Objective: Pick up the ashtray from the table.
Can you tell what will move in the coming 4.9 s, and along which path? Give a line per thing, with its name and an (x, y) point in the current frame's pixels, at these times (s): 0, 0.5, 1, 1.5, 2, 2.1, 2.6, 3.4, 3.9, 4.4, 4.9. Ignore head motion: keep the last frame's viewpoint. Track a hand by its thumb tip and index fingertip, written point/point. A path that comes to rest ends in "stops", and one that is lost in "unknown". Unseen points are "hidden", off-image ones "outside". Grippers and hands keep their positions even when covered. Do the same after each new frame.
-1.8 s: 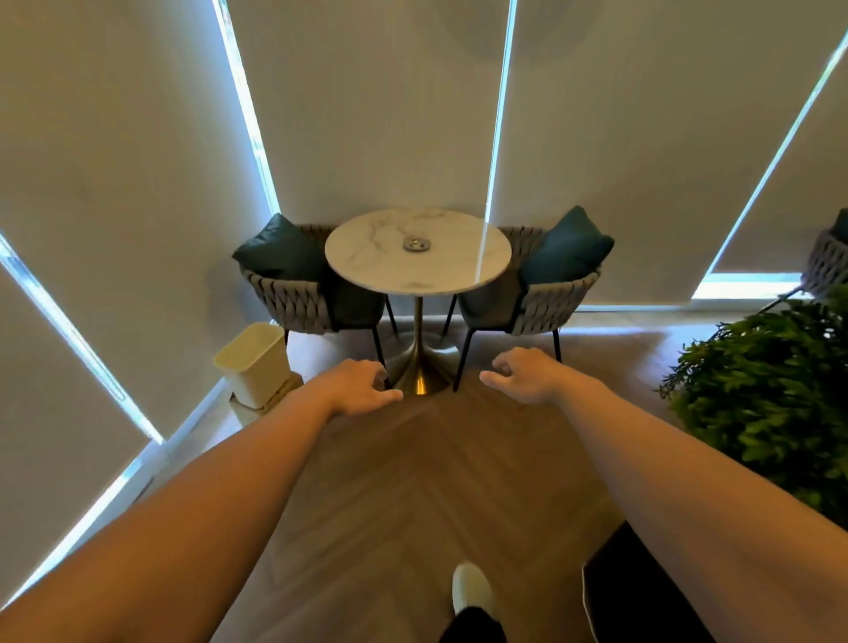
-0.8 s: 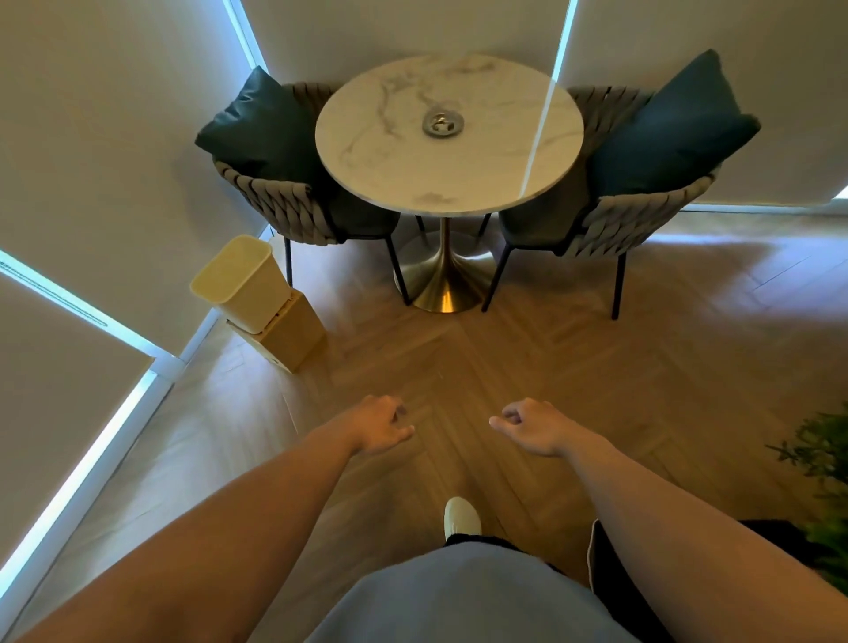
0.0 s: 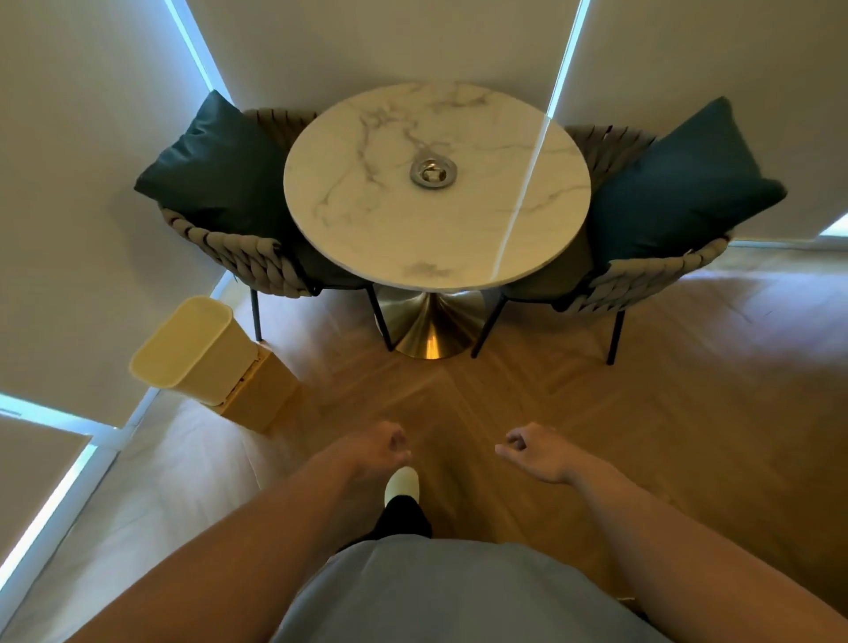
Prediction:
round metal ashtray: (433, 171) (433, 171) (433, 171) (433, 171) (433, 171) (433, 171) (433, 167) (433, 171) (435, 174) (432, 163) (424, 139)
left hand: (410, 452)/(404, 438) (384, 336)/(385, 331) (416, 279)/(411, 280) (437, 238)/(431, 239) (412, 199)/(407, 194) (407, 192)/(401, 185) (423, 178)/(413, 156) (429, 175)/(426, 154) (430, 182)/(424, 154) (430, 167)/(421, 145) (416, 152)/(413, 116)
right hand: (494, 447)/(507, 437) (448, 335)/(464, 335) (466, 267)/(475, 272) (475, 230)/(480, 228) (449, 201)/(463, 192) (446, 193)/(462, 183) (440, 177)/(456, 154) (435, 187)/(451, 154) (435, 188)/(451, 155) (435, 181)/(448, 145) (425, 157)/(441, 118)

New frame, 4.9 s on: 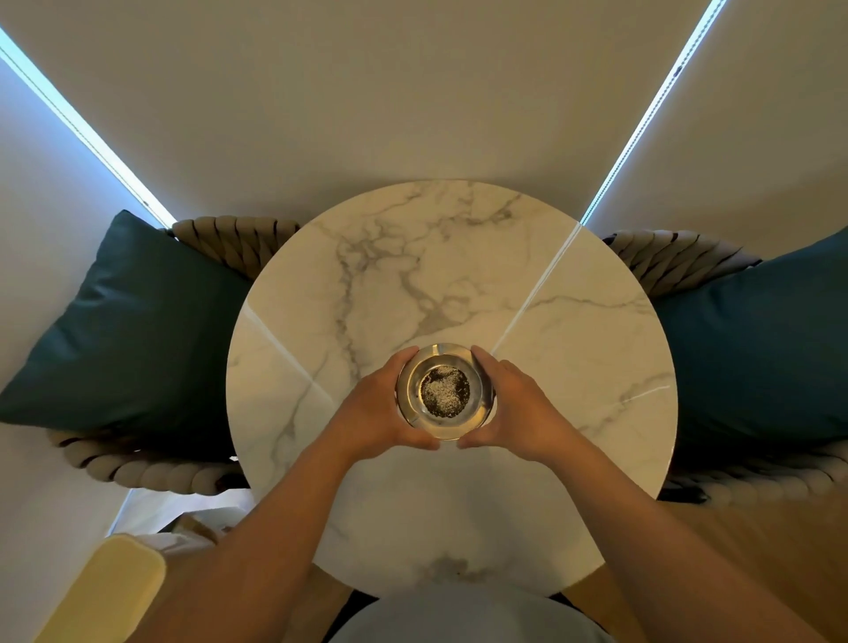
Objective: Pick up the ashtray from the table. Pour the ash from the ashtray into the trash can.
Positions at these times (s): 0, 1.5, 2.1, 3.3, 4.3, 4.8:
round metal ashtray: (445, 391) outside outside outside outside (73, 629)
left hand: (440, 454)/(426, 354) outside outside outside outside outside/(7, 640)
right hand: (453, 448)/(471, 345) outside outside outside (69, 620)/(72, 611) (107, 602)/(106, 599)

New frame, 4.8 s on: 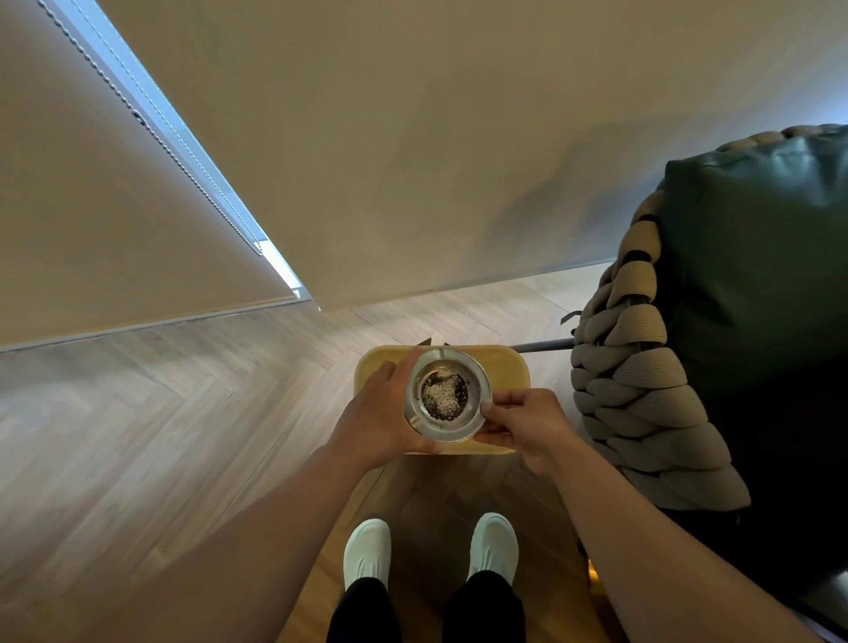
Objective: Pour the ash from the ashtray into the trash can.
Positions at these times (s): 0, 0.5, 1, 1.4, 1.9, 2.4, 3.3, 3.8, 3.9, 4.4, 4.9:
round metal ashtray: (447, 394) (463, 395) (470, 377) (454, 388) (457, 382) (457, 381) (471, 384) (471, 387) (466, 389) (456, 393) (460, 395)
left hand: (455, 450)/(436, 347) (411, 455)/(392, 341) (404, 452)/(391, 340) (408, 449)/(393, 339) (408, 449)/(393, 338) (406, 452)/(392, 339) (407, 454)/(393, 342) (433, 433)/(419, 348) (441, 434)/(427, 349) (445, 438)/(432, 354) (450, 458)/(428, 356)
right hand: (481, 410)/(481, 405) (498, 408)/(497, 404) (505, 392)/(505, 387) (492, 421)/(489, 396) (495, 417)/(492, 391) (498, 416)/(493, 391) (505, 401)/(502, 397) (509, 401)/(508, 393) (504, 401)/(502, 393) (483, 393)/(494, 368) (454, 470)/(499, 346)

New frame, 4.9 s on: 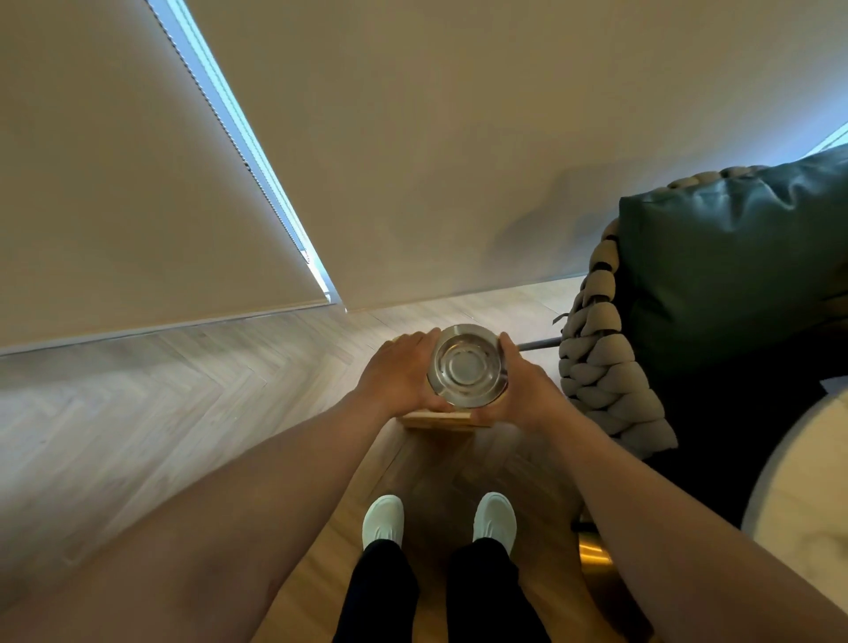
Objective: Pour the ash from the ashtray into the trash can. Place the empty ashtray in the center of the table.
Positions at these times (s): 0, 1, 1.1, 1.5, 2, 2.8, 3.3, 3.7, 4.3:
round metal ashtray: (466, 365) (495, 476) (505, 503) outside outside outside outside outside outside
left hand: (459, 408)/(443, 338) (473, 565)/(479, 429) (493, 619)/(507, 457) outside/(622, 616) outside outside outside outside outside
right hand: (462, 414)/(495, 330) (481, 556)/(557, 421) (483, 579)/(570, 443) outside/(695, 625) outside outside outside outside outside

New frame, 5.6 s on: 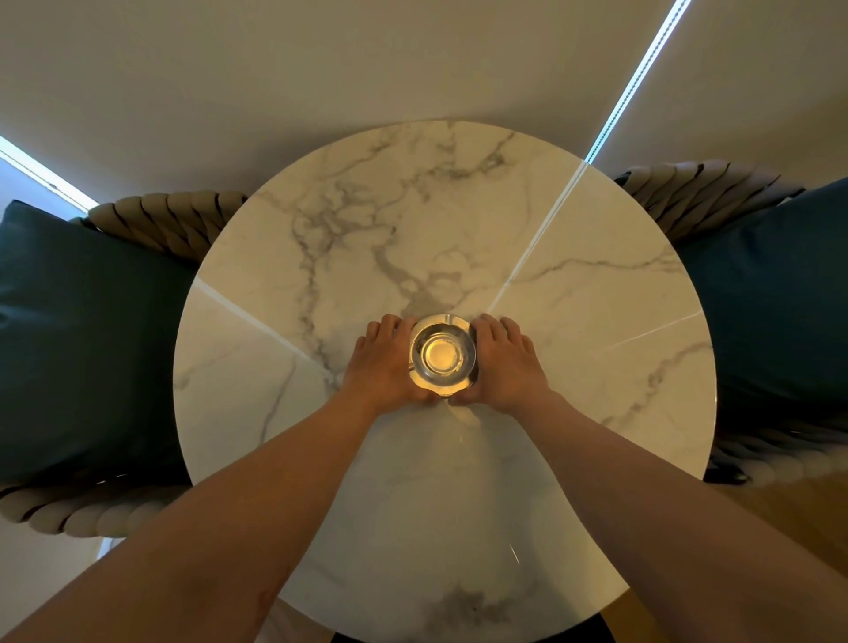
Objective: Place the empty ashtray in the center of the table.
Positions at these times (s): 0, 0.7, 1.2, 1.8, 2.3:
left hand: (440, 399)/(415, 330) (446, 406)/(424, 323) (447, 400)/(422, 314) (452, 395)/(411, 315) (445, 395)/(410, 313)
right hand: (449, 403)/(473, 325) (445, 408)/(471, 317) (444, 408)/(476, 321) (450, 396)/(474, 315) (465, 391)/(466, 310)

